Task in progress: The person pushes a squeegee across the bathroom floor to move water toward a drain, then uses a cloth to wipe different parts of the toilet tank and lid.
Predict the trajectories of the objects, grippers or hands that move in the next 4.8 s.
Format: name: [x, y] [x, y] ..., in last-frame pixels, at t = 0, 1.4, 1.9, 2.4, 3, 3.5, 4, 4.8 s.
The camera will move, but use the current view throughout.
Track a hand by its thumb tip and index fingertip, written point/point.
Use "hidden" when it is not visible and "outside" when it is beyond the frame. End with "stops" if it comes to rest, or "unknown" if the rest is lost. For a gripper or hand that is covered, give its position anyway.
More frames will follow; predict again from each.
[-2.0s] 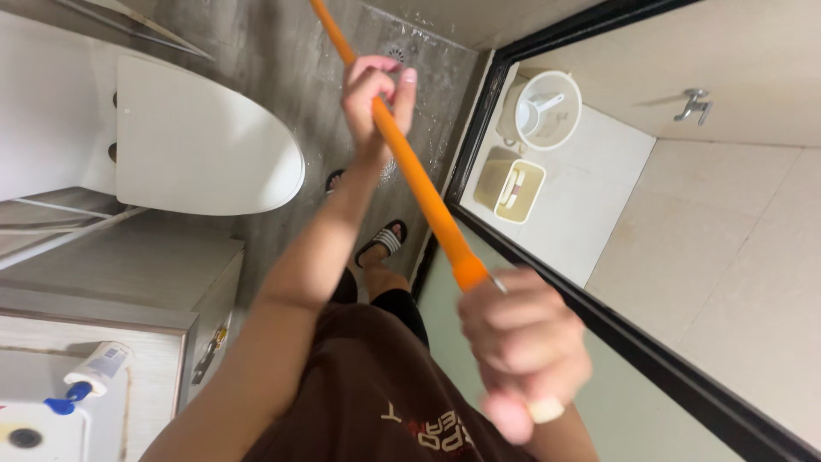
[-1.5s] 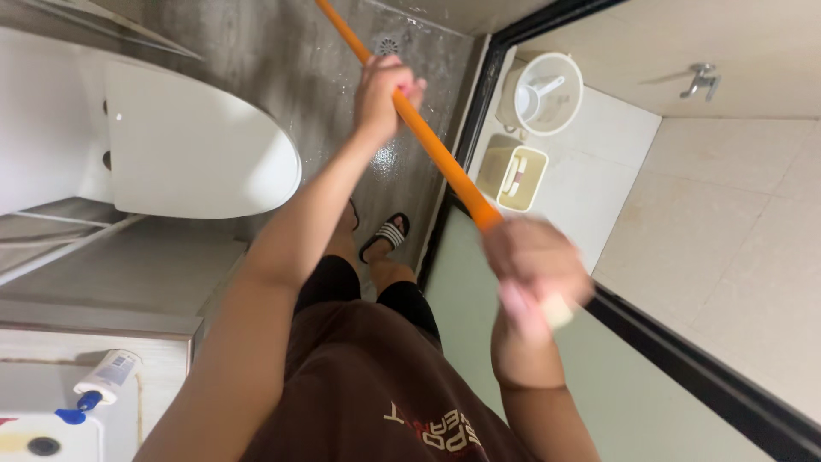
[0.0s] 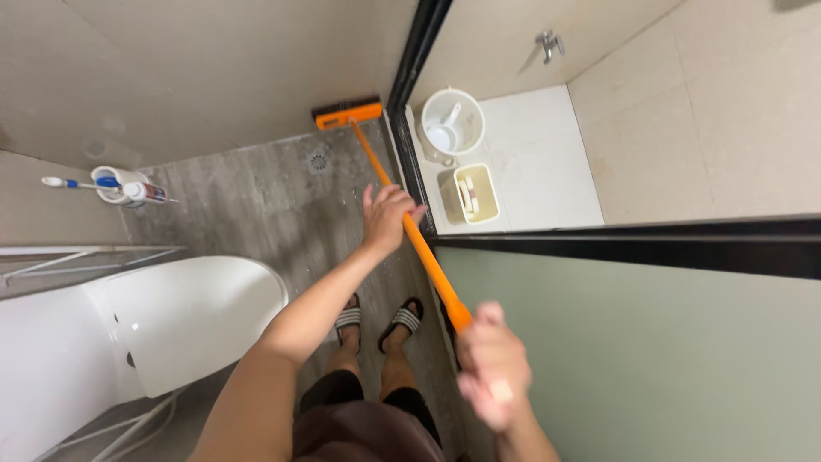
orange long-handled floor squeegee: [410, 226] [407, 217] [423, 194] [430, 242] [413, 219] [449, 280] [481, 398] [472, 411]
left hand: [420, 206]/[409, 210] [412, 196]/[411, 196] [420, 181]/[416, 183] [430, 250]/[423, 246] [423, 210]/[416, 216] [454, 277]/[445, 280] [487, 372]/[478, 376] [470, 399]/[467, 390]
right hand: [460, 378]/[478, 373] [431, 318]/[446, 318] [476, 287]/[486, 297] [453, 372]/[488, 378] [427, 336]/[446, 339] [484, 350]/[506, 371] outside outside

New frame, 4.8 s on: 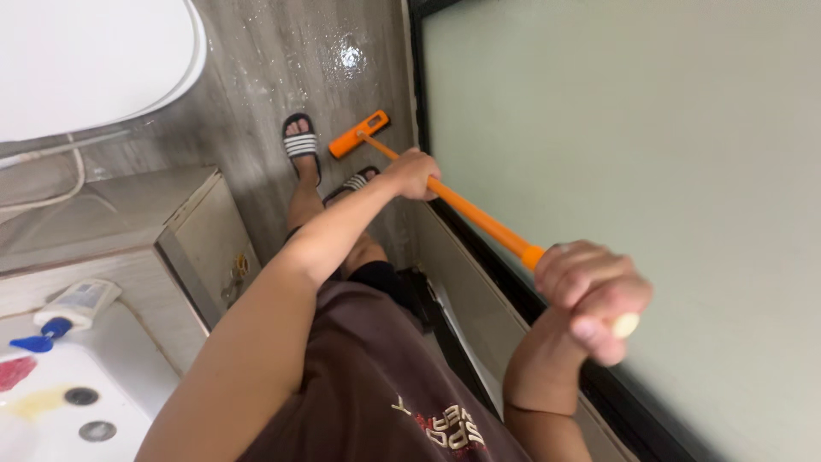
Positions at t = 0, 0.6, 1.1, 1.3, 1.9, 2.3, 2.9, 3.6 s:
orange long-handled floor squeegee: [437, 187] [371, 98] [305, 111] [247, 85] outside outside outside outside
left hand: [432, 193]/[430, 184] [389, 98]/[373, 98] [354, 119]/[331, 136] [302, 110]/[288, 127] outside outside outside outside
right hand: [583, 325]/[598, 332] [455, 266]/[466, 272] [548, 149]/[558, 169] outside unknown

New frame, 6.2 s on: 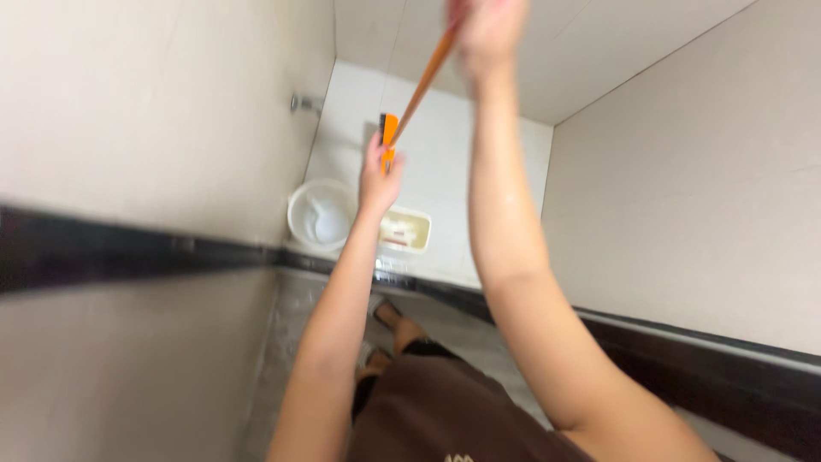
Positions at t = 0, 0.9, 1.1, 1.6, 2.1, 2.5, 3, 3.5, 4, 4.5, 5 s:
orange long-handled floor squeegee: [413, 103] [275, 79] [274, 108] [350, 220] [342, 253] stops
left hand: [399, 158]/[374, 137] [315, 200]/[282, 199] [293, 209]/[256, 209] [322, 333]/[292, 339] outside outside outside outside outside outside outside

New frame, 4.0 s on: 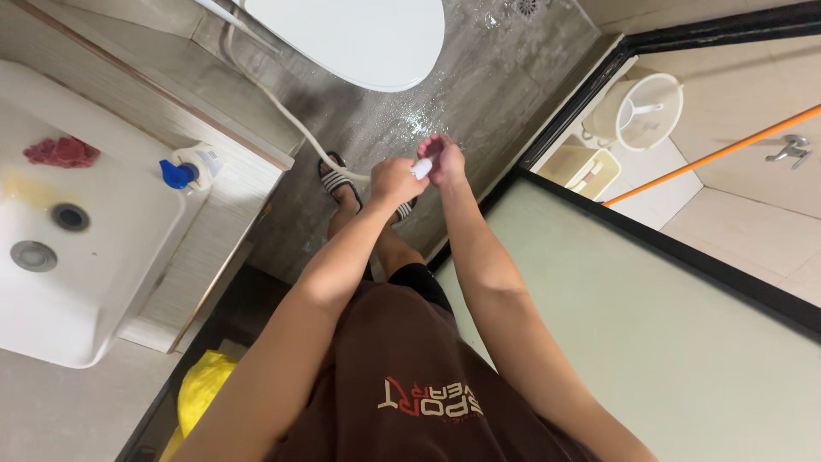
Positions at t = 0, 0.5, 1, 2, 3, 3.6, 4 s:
white bidet sprayer with hose: [419, 169] [314, 131] [310, 80] outside outside outside outside
left hand: [427, 178]/[417, 173] [322, 124]/[322, 127] [304, 129]/[302, 128] outside outside outside outside/[306, 7]
right hand: [441, 133]/[432, 135] [308, 93]/[303, 99] [78, 162]/[45, 158] outside outside outside outside

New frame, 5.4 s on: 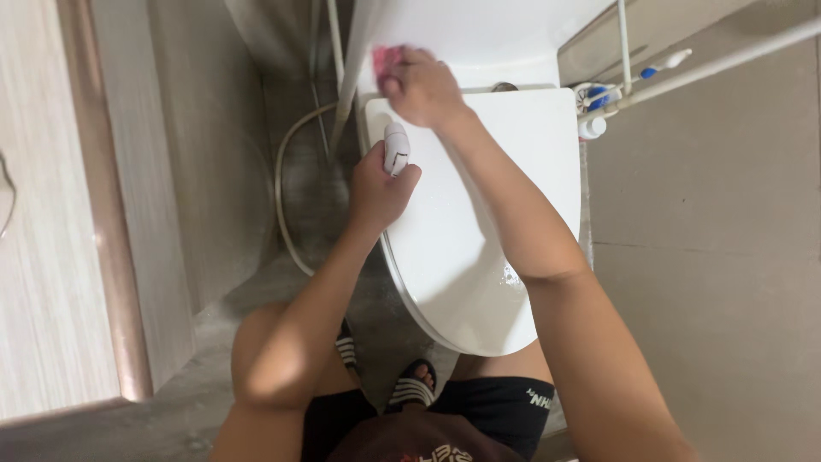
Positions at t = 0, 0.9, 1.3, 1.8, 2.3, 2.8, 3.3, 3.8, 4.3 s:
white bidet sprayer with hose: [395, 150] [399, 147] [388, 135] [376, 126] [385, 125] [367, 130] [373, 141] [422, 153] [425, 161]
red cleaning cloth: [387, 62] [370, 66] [416, 59] [447, 69] [414, 70] [352, 76] [472, 72] [495, 60] [546, 61]
left hand: [409, 167]/[399, 165] [416, 161]/[412, 152] [404, 155]/[400, 153] [393, 145]/[393, 148] [402, 139]/[398, 140] [388, 147]/[388, 133] [391, 159]/[392, 145] [435, 175]/[428, 167] [434, 176]/[430, 168]
right hand: [385, 83]/[374, 94] [366, 84]/[363, 77] [421, 72]/[422, 72] [450, 88]/[446, 76] [413, 80]/[417, 79] [357, 88]/[359, 99] [454, 74]/[469, 75] [510, 67]/[507, 63] [545, 59]/[544, 65]

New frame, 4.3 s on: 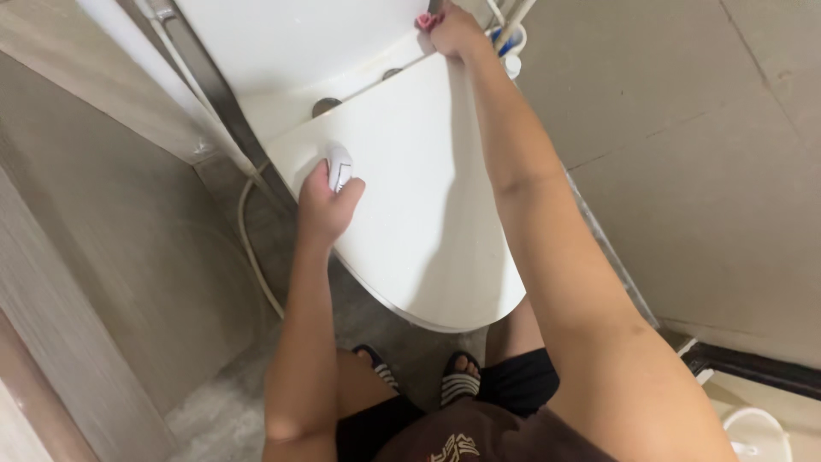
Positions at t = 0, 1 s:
white bidet sprayer with hose: [339, 168] [319, 154]
red cleaning cloth: [427, 22] [290, 53]
right hand: [425, 21]/[428, 27] [318, 71]/[306, 70]

